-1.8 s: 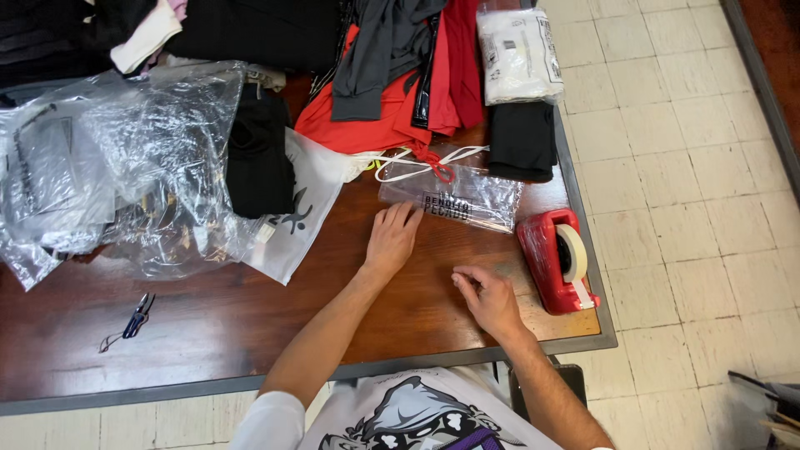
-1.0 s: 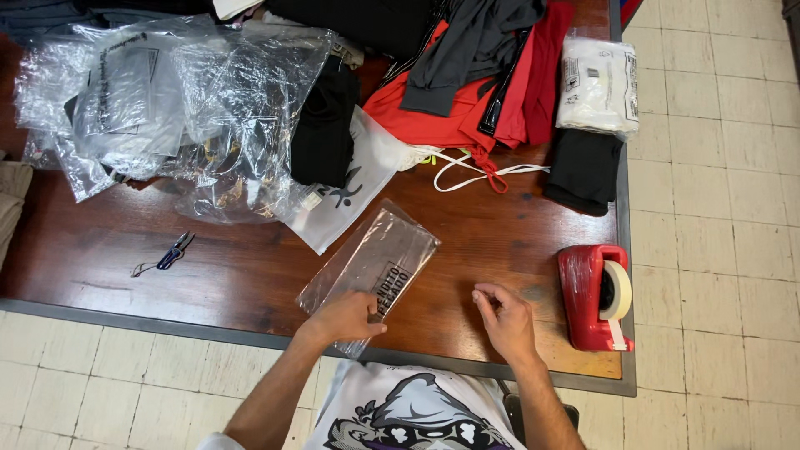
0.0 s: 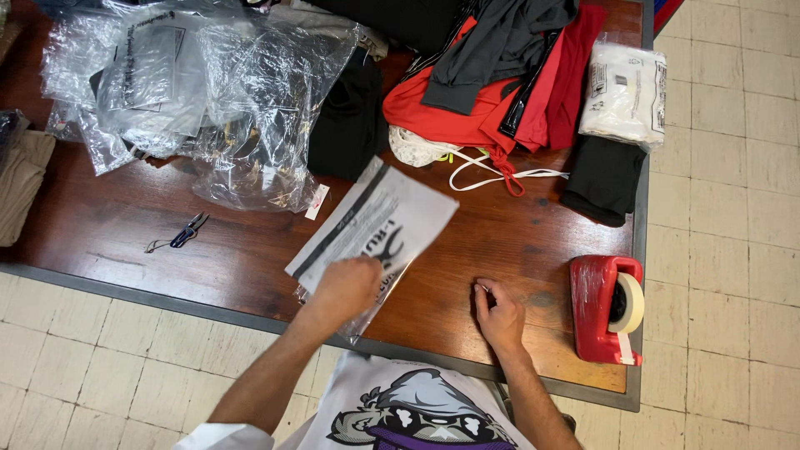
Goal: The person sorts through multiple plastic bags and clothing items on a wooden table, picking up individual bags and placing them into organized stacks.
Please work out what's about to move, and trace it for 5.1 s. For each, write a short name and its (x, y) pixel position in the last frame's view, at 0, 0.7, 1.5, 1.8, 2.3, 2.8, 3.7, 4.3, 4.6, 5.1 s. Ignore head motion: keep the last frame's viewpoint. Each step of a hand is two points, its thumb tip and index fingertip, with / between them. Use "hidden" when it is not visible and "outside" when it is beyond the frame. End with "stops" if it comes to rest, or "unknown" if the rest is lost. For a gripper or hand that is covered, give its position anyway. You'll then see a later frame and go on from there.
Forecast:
clear bag printed Bendito Pecado: (359, 323) (332, 285) (300, 241) (206, 267) (159, 221) stops
white I-RUN zip bag: (372, 234) (397, 278) (137, 267) outside outside outside outside outside outside hidden
frosted bag with black lettering: (156, 72) (156, 72) (156, 72) (156, 72) (156, 72) (156, 72) outside outside outside outside
clear bag with warning label: (226, 75) (226, 75) (226, 75) (226, 75) (226, 75) (226, 75) (226, 75) (226, 75) (212, 74) (21, 120)
tiny white scrap: (482, 289) (484, 288) (446, 273) (376, 256) (382, 259) (388, 259) stops
left hand: (379, 281)/(369, 286) (360, 289)/(346, 277) (251, 276)/(248, 273) (72, 264)/(77, 246) (79, 238)/(27, 206) (143, 210)/(128, 186) (56, 156)/(70, 151) (138, 190)/(132, 143) (204, 123)/(209, 97) (5, 162)/(27, 151)
right hand: (478, 286)/(477, 281) (478, 285)/(478, 282) (441, 265)/(446, 275) (372, 253)/(373, 249) (380, 254)/(381, 250) (388, 257)/(387, 250) stops

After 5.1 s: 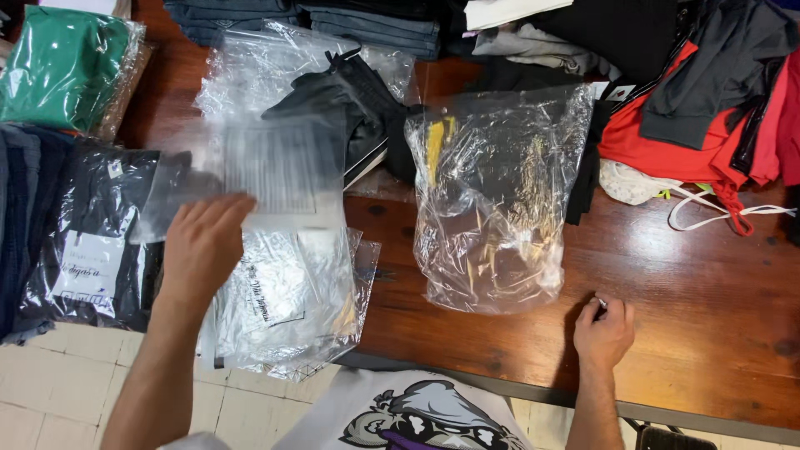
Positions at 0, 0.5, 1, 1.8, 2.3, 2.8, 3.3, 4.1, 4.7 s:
clear bag with warning label: (262, 172) (281, 272) stops
black and yellow Jamaica garment: (438, 144) (438, 144) (432, 145) (302, 54) (322, 111) (328, 103) (333, 104) (336, 92) (584, 78)
folded dark gray shorts with white trim: (344, 110) (344, 110) (344, 110) (344, 110) (344, 110) (325, 157) (333, 160) (363, 148) (698, 237)
left hand: (231, 218)/(254, 205) (321, 274)/(321, 247) (400, 141)/(393, 146) (233, 34)/(239, 27) (291, 124)/(291, 134) (287, 107)/(279, 113) (299, 112)/(287, 122) (300, 104)/(301, 103) (481, 115)/(468, 81)

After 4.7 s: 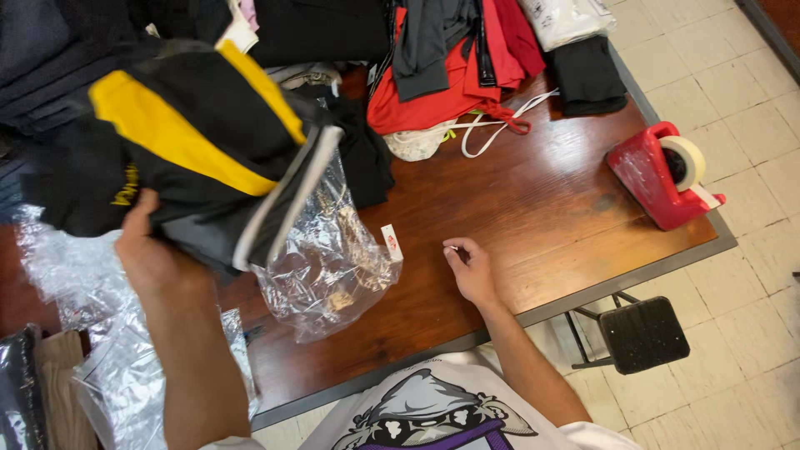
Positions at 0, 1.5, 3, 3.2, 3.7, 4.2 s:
large crinkled clear bag: (328, 250) (328, 250) (322, 251) (329, 253) (348, 270) (419, 280)
black and yellow Jamaica garment: (175, 138) (544, 158) stops
folded dark gray shorts with white trim: (238, 231) (543, 204) stops
tiny white scrap: (452, 249) hidden (605, 233) stops
left hand: (153, 193)/(147, 167) (458, 226)/(447, 222) (261, 322)/(269, 318) (291, 337)/(303, 339) (286, 351)/(298, 364) (303, 276)/(288, 274)
right hand: (447, 248)/(444, 244) (587, 228)/(585, 219) (434, 309)/(429, 301) (430, 311)/(427, 306) (466, 324)/(462, 318) (549, 297)/(561, 291)

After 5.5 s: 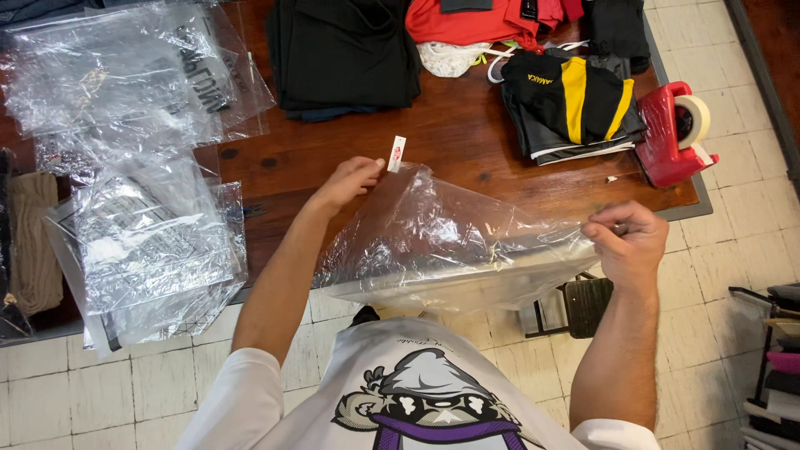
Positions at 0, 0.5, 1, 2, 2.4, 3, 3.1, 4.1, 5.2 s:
large crinkled clear bag: (450, 244) (440, 217) (422, 220) (379, 197) (382, 207) (399, 198) (399, 198) (415, 230) (416, 228)
small white tag with red print: (396, 154) (396, 154) (396, 154) (396, 154) (396, 154) (396, 154) (396, 154) (393, 152) (370, 139)
left hand: (383, 162)/(381, 166) (313, 137)/(307, 138) (250, 274)/(254, 294) (352, 274)/(336, 239) (344, 172)/(326, 141) (348, 176)/(320, 145) (351, 184)/(323, 154) (382, 170)/(368, 154) (358, 174)/(343, 158)
right hand: (581, 225)/(596, 225) (619, 221)/(638, 221) (603, 212)/(607, 222) (483, 225)/(502, 198) (429, 145)/(440, 117) (430, 141)/(450, 107) (434, 138)/(452, 104) (450, 183)/(470, 147) (448, 180)/(468, 145)

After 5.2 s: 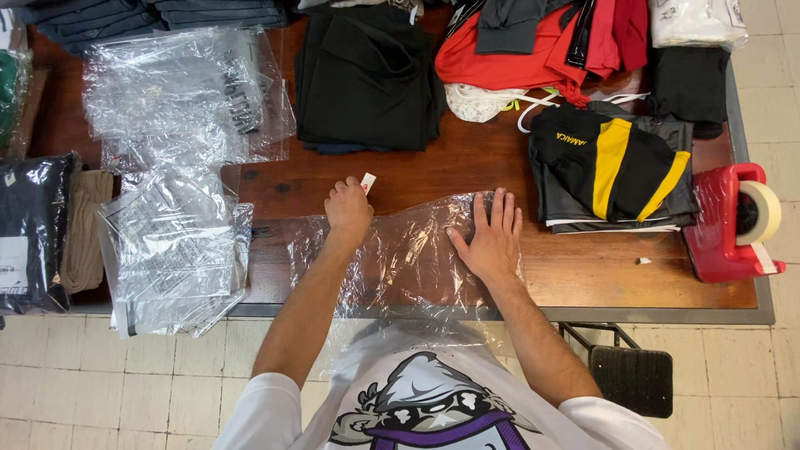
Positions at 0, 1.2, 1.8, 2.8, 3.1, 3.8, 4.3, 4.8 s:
large crinkled clear bag: (406, 275) (404, 273) (403, 273) (387, 263) (387, 274) (373, 283) (398, 239) (375, 228)
small white tag with red print: (368, 183) (397, 192) (402, 188) (340, 243) (334, 288) (316, 424) (356, 299) (366, 280)
left hand: (365, 207)/(352, 189) (401, 200)/(399, 200) (400, 197)/(394, 195) (344, 249)/(333, 241) (330, 274)/(322, 273) (347, 417)/(357, 413) (365, 302)/(360, 294) (379, 280)/(379, 277)
right hand: (447, 231)/(477, 196) (447, 232)/(479, 197) (447, 233)/(478, 197) (453, 273)/(475, 239) (453, 312)/(471, 308) (403, 276)/(392, 247) (465, 252)/(474, 227) (628, 261)/(638, 256)

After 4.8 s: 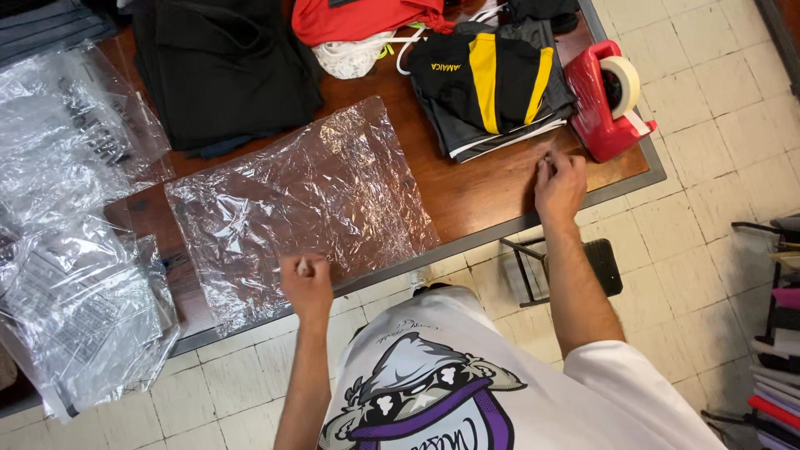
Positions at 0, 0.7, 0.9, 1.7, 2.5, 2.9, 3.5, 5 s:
clear bag with warning label: (75, 306) (75, 306) (75, 306) (75, 306) (75, 306) (75, 306) (75, 297) (8, 300)
small white tag with red print: (304, 265) (362, 345) (354, 373) (266, 396) hidden hidden outside outside
tiny white scrap: (549, 157) (371, 341) hidden hidden hidden hidden hidden hidden
left hand: (324, 263)/(322, 260) (365, 345)/(373, 344) (361, 369)/(375, 357) (272, 381)/(275, 366) outside outside outside outside
right hand: (542, 164)/(549, 157) (380, 343)/(372, 337) (370, 377)/(365, 373) (278, 378)/(268, 378) (117, 305)/(111, 301) (129, 293)/(135, 285) (122, 305)/(166, 281) (75, 295)/(76, 287)

